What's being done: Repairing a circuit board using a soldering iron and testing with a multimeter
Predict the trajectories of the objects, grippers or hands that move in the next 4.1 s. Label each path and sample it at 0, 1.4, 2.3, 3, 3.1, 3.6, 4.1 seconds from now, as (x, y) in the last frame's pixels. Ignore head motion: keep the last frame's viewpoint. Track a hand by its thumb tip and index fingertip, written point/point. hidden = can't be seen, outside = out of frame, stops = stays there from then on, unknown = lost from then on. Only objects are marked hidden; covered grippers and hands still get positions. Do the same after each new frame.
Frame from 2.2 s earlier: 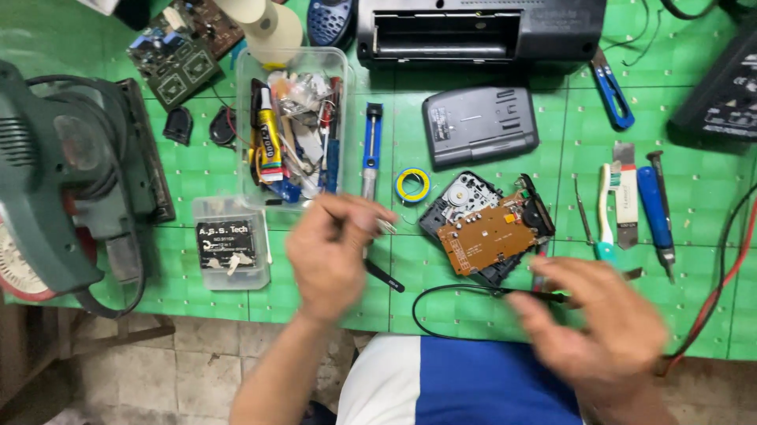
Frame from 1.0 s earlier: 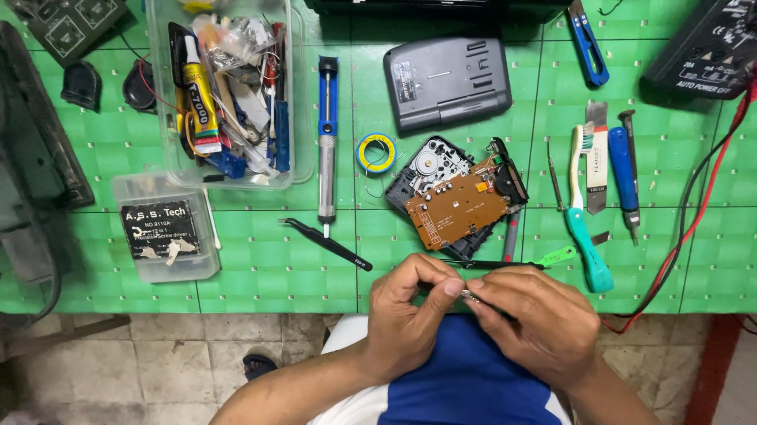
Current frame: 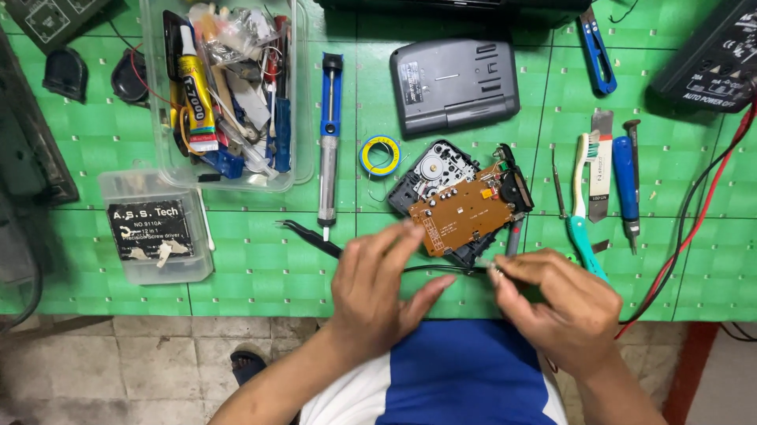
small thin metal piece: (492, 270) (482, 242) (480, 238) (477, 236) stops
left hand: (454, 279)/(421, 237) (450, 252)/(415, 205) (449, 248)/(416, 202) stops
right hand: (490, 273)/(501, 269) (497, 255)/(514, 261) (495, 241)/(515, 256) (499, 232)/(504, 245) (499, 232)/(504, 246) (499, 225)/(514, 251) (501, 227)/(518, 254)

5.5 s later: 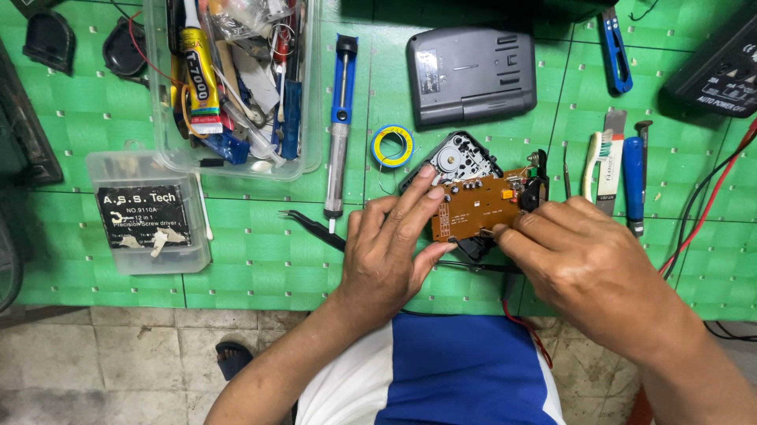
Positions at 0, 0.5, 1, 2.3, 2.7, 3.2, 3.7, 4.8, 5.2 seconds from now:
black multimeter probe: (491, 267) (491, 267) (491, 267) (491, 267) (491, 267) (491, 267) (494, 290) (397, 241) (425, 256)
red and grey multimeter probe: (510, 286) (510, 286) (510, 286) (510, 286) (510, 286) (510, 286) (543, 249) (600, 333) (589, 322)
left hand: (460, 239)/(437, 194) (461, 240)/(437, 194) (461, 241)/(437, 192) (375, 278)/(354, 277) (371, 275)/(356, 273) (536, 320)/(548, 299) (514, 311)/(517, 305) (447, 338)/(444, 294) (451, 318)/(451, 284)
right hand: (516, 238)/(504, 238) (504, 243)/(514, 249) (501, 249)/(505, 233) (668, 284)/(659, 282) (666, 279)/(660, 276) (574, 270)/(580, 264) (519, 258)/(544, 242) (567, 309)/(585, 286) (548, 292)/(553, 283)

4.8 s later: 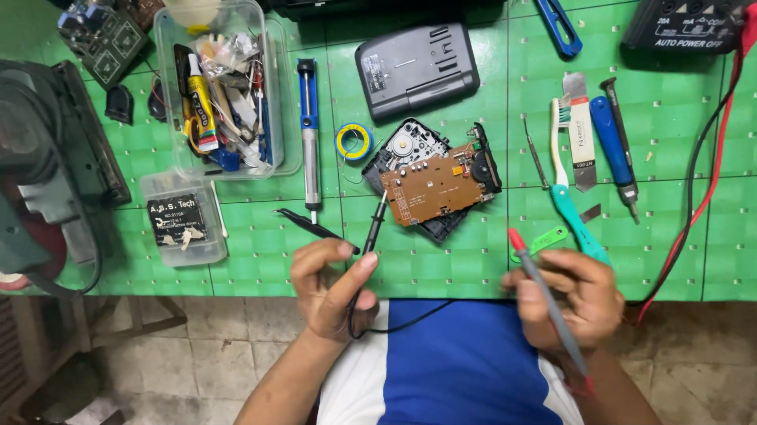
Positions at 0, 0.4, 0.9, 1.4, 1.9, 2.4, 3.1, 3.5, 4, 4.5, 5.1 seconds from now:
black multimeter probe: (374, 230) (405, 244) (416, 235) stops
red and grey multimeter probe: (543, 295) (525, 283) (517, 277) stops
left hand: (370, 296)/(370, 258) (373, 278)/(388, 254) (383, 269)/(397, 247) (392, 272)/(405, 243) stops
right hand: (527, 280)/(549, 256) (501, 262)/(505, 252) (487, 256)/(491, 243) (484, 253)/(482, 242) stops

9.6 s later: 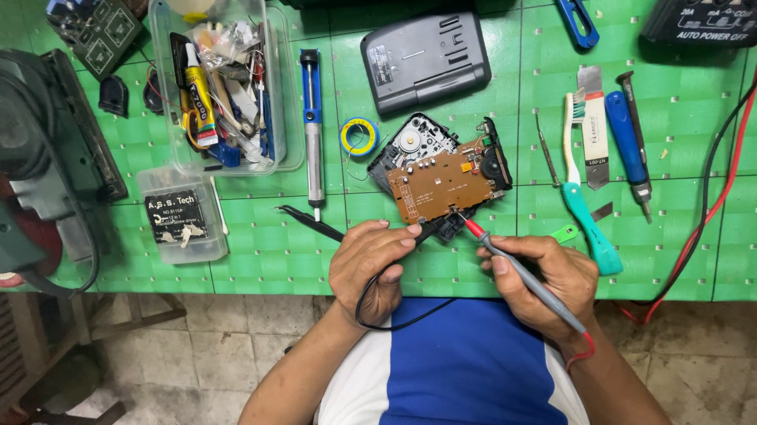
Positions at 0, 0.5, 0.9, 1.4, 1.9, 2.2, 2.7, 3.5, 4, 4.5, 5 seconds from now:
black multimeter probe: (423, 233) (423, 233) (423, 233) (411, 237) (302, 191) (325, 180) (340, 148) stops
red and grey multimeter probe: (525, 275) (525, 275) (525, 275) (546, 290) (680, 217) (668, 190) (685, 182) stops
left hand: (399, 274)/(413, 245) (400, 275)/(414, 244) (400, 274)/(414, 244) (388, 285)/(402, 255) (325, 225)/(326, 207) (323, 219)/(337, 180) (400, 238)/(364, 192) (427, 232)/(382, 173) stops
right hand: (494, 253)/(492, 239) (494, 252)/(492, 238) (495, 252)/(493, 238) (519, 270)/(532, 255) (717, 213)/(704, 176) (707, 205)/(667, 163) (507, 250)/(515, 212) (451, 215)/(448, 209) (457, 213)/(448, 209) (459, 216)/(448, 214) (465, 217)/(455, 218)

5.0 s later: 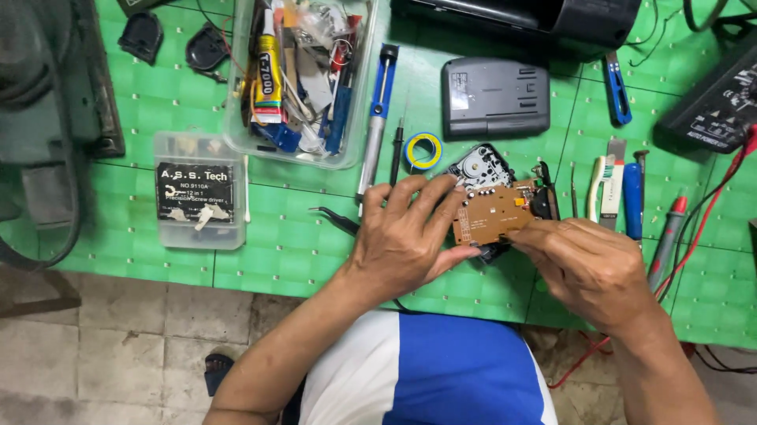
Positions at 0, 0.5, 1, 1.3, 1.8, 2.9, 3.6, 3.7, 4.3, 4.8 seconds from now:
brown circuit board: (498, 214) (498, 215) (498, 217) (497, 217) (483, 227) (500, 222) (496, 221) (494, 221) (502, 212) (502, 203)
small thin metal piece: (505, 237) (504, 239) (504, 241) (507, 243) (459, 221) hidden hidden hidden hidden hidden
left hand: (487, 253)/(458, 191) (486, 253)/(458, 189) (483, 252)/(461, 191) (481, 252)/(460, 193) (477, 256)/(458, 199) (495, 258)/(471, 196) (504, 257)/(482, 201) (505, 256)/(482, 201) (507, 251)/(492, 202) (493, 233)/(480, 206)
right hand: (526, 242)/(517, 241) (529, 243)/(517, 242) (528, 244)/(518, 246) (522, 246)/(523, 243) (466, 223)/(461, 210) (618, 270)/(622, 252) (563, 237)/(572, 210) (566, 233)/(570, 210) (570, 224)/(575, 207) (574, 222)/(580, 209)

